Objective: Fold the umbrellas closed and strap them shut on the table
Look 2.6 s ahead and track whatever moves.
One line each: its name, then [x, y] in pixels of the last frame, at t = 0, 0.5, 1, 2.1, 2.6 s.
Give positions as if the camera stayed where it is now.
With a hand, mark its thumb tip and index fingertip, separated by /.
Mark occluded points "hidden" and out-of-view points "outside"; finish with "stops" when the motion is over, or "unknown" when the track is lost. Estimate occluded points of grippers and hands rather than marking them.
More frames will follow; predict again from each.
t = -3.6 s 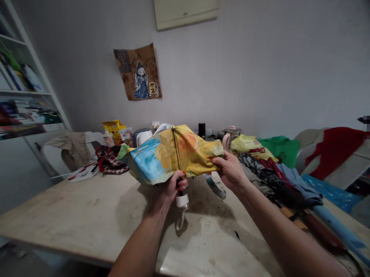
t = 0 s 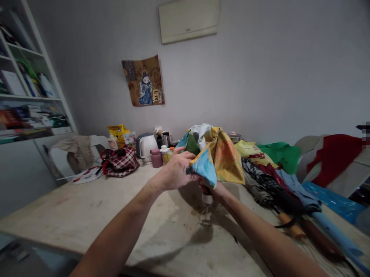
yellow and blue floral folding umbrella: [209, 155] [211, 158] [205, 163] [211, 151] [203, 154]
left hand: [201, 180]/[204, 173] [203, 198]/[191, 193] [199, 136]/[194, 134] [189, 172]/[189, 170] [183, 168]/[177, 167]

